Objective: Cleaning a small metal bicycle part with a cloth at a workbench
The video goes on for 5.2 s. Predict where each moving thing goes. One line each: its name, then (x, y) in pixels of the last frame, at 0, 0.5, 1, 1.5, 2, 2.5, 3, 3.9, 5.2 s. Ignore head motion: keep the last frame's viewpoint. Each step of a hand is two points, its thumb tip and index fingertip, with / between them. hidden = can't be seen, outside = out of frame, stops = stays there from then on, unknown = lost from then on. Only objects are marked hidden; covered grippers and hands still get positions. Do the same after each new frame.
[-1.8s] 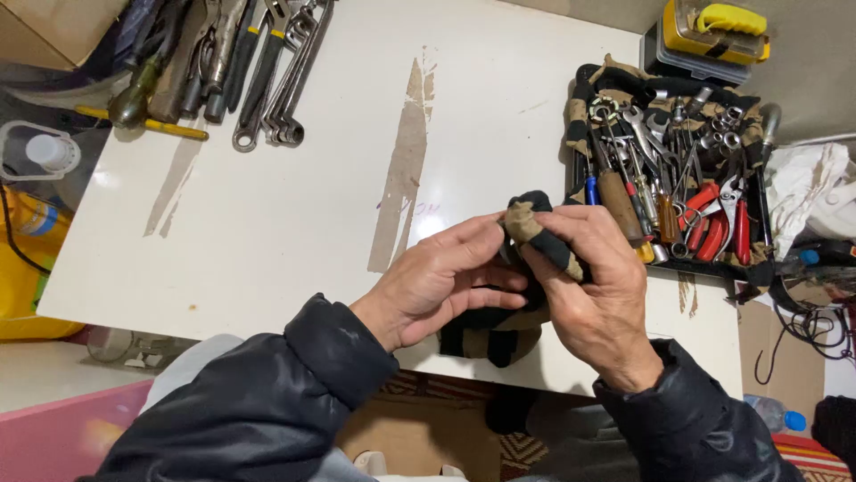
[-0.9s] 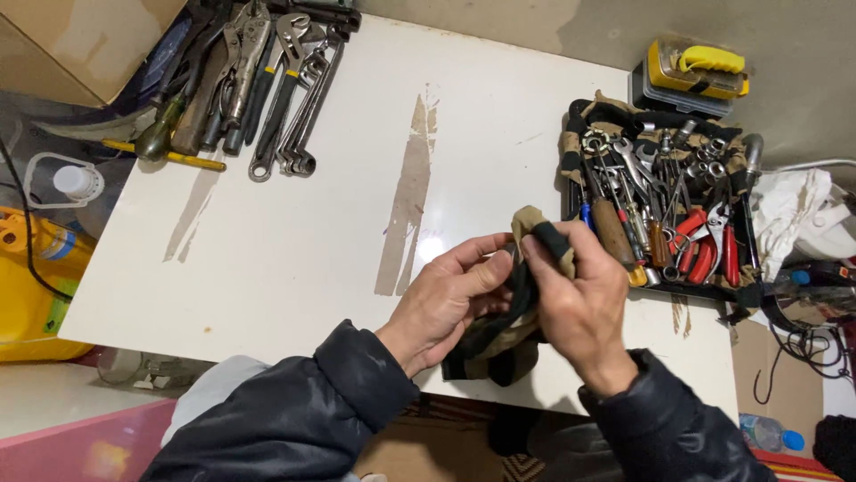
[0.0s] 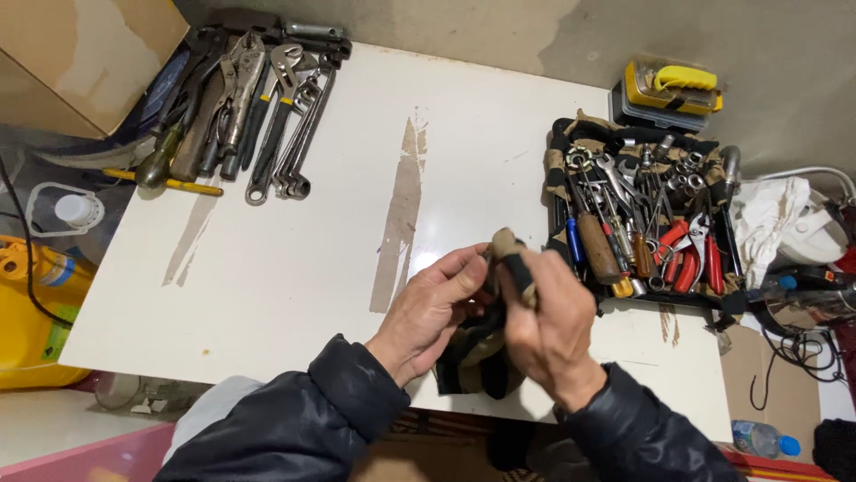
left hand: (483, 263)/(498, 252) (477, 253)/(495, 244) (465, 251)/(488, 241) (462, 251)/(485, 238) (462, 247)/(487, 241) (467, 248)/(486, 239) (453, 229)/(485, 232) (464, 238)/(488, 249) (472, 242)/(489, 267)
right hand: (511, 273)/(499, 267) (500, 284)/(502, 277) (504, 294)/(492, 282) (513, 295)/(497, 280) (504, 282)/(499, 270) (491, 281)/(483, 270) (504, 259)/(499, 248) (498, 304)/(487, 284) (481, 300)/(484, 287)

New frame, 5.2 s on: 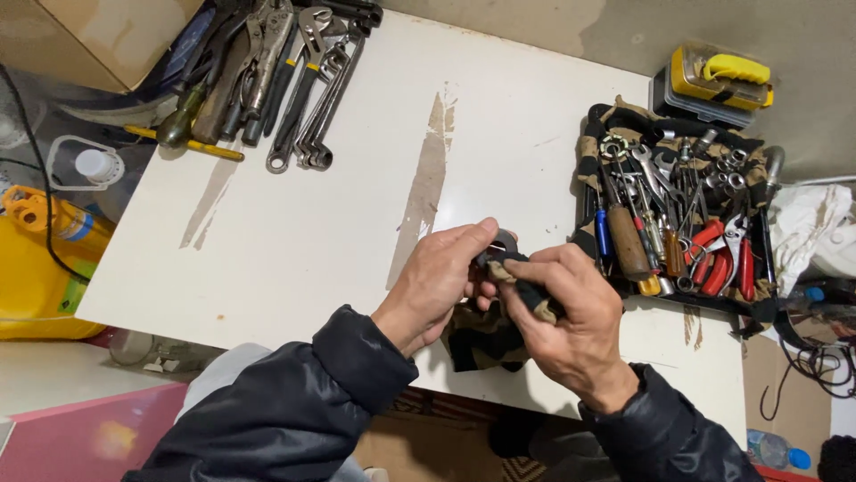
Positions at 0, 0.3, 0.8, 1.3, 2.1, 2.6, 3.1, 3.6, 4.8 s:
black and tan striped cloth: (498, 321) (511, 312) (513, 310) (517, 310) (519, 308) (514, 312) (515, 310) (514, 314) (505, 321)
small dark metal ring-shaped bicycle part: (498, 250) (497, 264) (497, 263) (500, 267) (509, 264) (504, 265) (505, 265) (501, 266) (502, 258)
left hand: (497, 221)/(512, 249) (503, 233)/(512, 264) (501, 231)/(512, 260) (506, 232)/(523, 254) (504, 228)/(529, 255) (505, 223)/(525, 259) (503, 232)/(517, 265) (503, 229)/(518, 263) (495, 220)/(524, 231)
right hand: (502, 282)/(506, 269) (520, 252)/(521, 238) (520, 253)/(524, 235) (527, 251)/(532, 231) (535, 246)/(536, 232) (521, 259)/(526, 243) (531, 256)/(535, 240) (521, 263)/(526, 249) (513, 280)/(518, 266)

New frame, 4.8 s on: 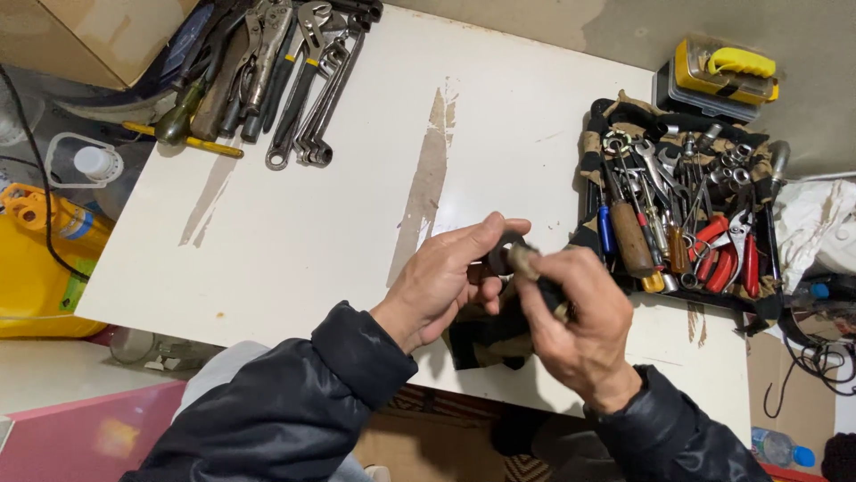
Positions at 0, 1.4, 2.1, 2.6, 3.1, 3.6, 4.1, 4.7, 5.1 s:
left hand: (498, 215)/(528, 226) (493, 212)/(531, 238) (509, 219)/(528, 254) (507, 219)/(528, 259) (506, 218)/(528, 259) (507, 221)/(531, 261) (496, 219)/(527, 227) stops
right hand: (517, 276)/(522, 262) (513, 279)/(518, 278) (529, 258)/(531, 248) (531, 258)/(535, 247) (532, 258)/(536, 253) (532, 256)/(539, 240) (505, 275)/(505, 255) (530, 246)/(533, 233) (528, 254)/(530, 236)

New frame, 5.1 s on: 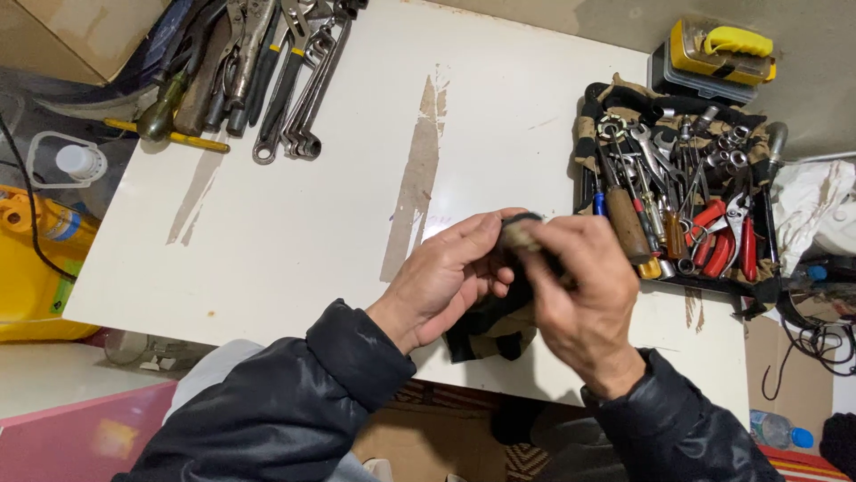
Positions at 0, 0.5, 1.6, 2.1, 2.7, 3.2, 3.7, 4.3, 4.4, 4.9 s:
black and tan striped cloth: (514, 300) (497, 307) (524, 293) (497, 294) (493, 296) (494, 298) (513, 288) (497, 298) (499, 299) (519, 286)
small dark metal ring-shaped bicycle part: hidden hidden (515, 250) hidden hidden hidden (499, 243) stops
left hand: (496, 220)/(527, 218) (499, 222)/(526, 221) (504, 223)/(528, 230) (491, 207)/(519, 229) (488, 205)/(497, 231) (491, 211)/(504, 234) (491, 208)/(510, 240) (489, 210)/(506, 240) (494, 212)/(511, 244) (497, 210)/(515, 240)
right hand: (521, 244)/(524, 226) (502, 266)/(502, 248) (536, 223)/(541, 208) (494, 265)/(499, 242) (516, 267)/(510, 248) (506, 267)/(502, 250) (528, 236)/(523, 224) (503, 263)/(498, 253) (506, 256)/(503, 249) (530, 231)/(529, 218)

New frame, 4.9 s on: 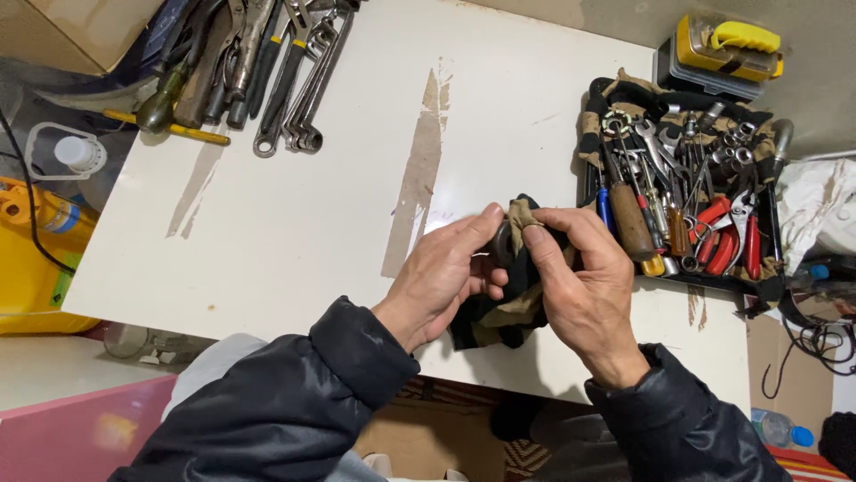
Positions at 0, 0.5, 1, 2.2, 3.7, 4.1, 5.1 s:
black and tan striped cloth: (522, 281) (503, 294) (493, 298) (514, 290) (519, 287) (513, 295) (510, 298)
left hand: (500, 204)/(518, 234) (492, 211)/(512, 214) (489, 200)/(512, 233) (501, 210)/(518, 246) (506, 207)/(520, 242) (500, 201)/(518, 235) (507, 210)/(526, 245)
right hand: (533, 225)/(532, 212) (512, 256)/(508, 247) (500, 263)/(499, 254) (518, 237)/(519, 227) (526, 234)/(534, 207) (517, 236)/(517, 224) (518, 243)/(517, 236)

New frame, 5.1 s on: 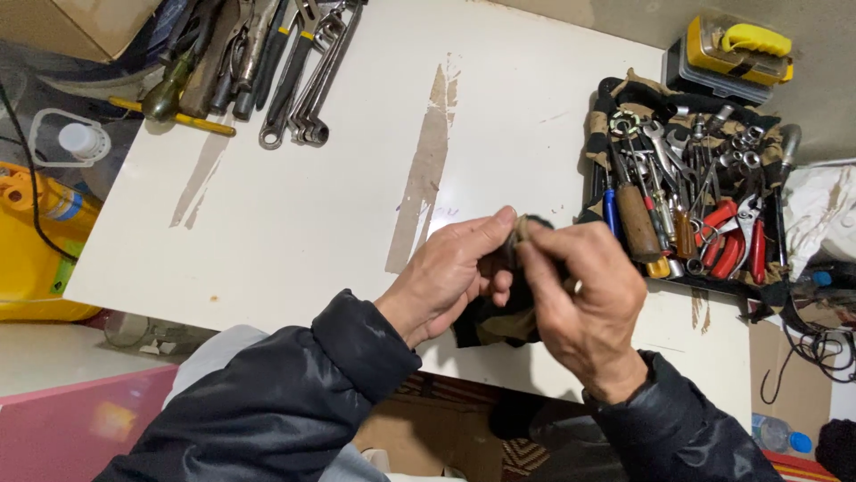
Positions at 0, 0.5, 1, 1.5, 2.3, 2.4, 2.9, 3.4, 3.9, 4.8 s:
black and tan striped cloth: (515, 297) (516, 292) (507, 295) (506, 294) (522, 283) (530, 280) (567, 255) (539, 269) (540, 276) (542, 279)
small dark metal ring-shaped bicycle part: (514, 238) (511, 222) (515, 222) (515, 218) (519, 228) (526, 231) (521, 224) (526, 234) (529, 239) (530, 242)
left hand: (514, 208)/(532, 245) (494, 202)/(520, 200) (493, 204)/(518, 199) (494, 201)/(522, 193) (501, 209)/(530, 210) (506, 209)/(536, 211) (528, 240)/(535, 215) (528, 239)/(535, 222) (532, 241)/(533, 241) (534, 248)/(534, 238)
right hand: (525, 242)/(524, 235) (529, 239)/(526, 226) (517, 252)/(516, 242) (523, 243)/(524, 233) (540, 226)/(542, 211) (557, 209)/(556, 193) (637, 198)/(641, 180) (569, 214)/(544, 206) (564, 222)/(542, 215) (560, 218)/(539, 212)

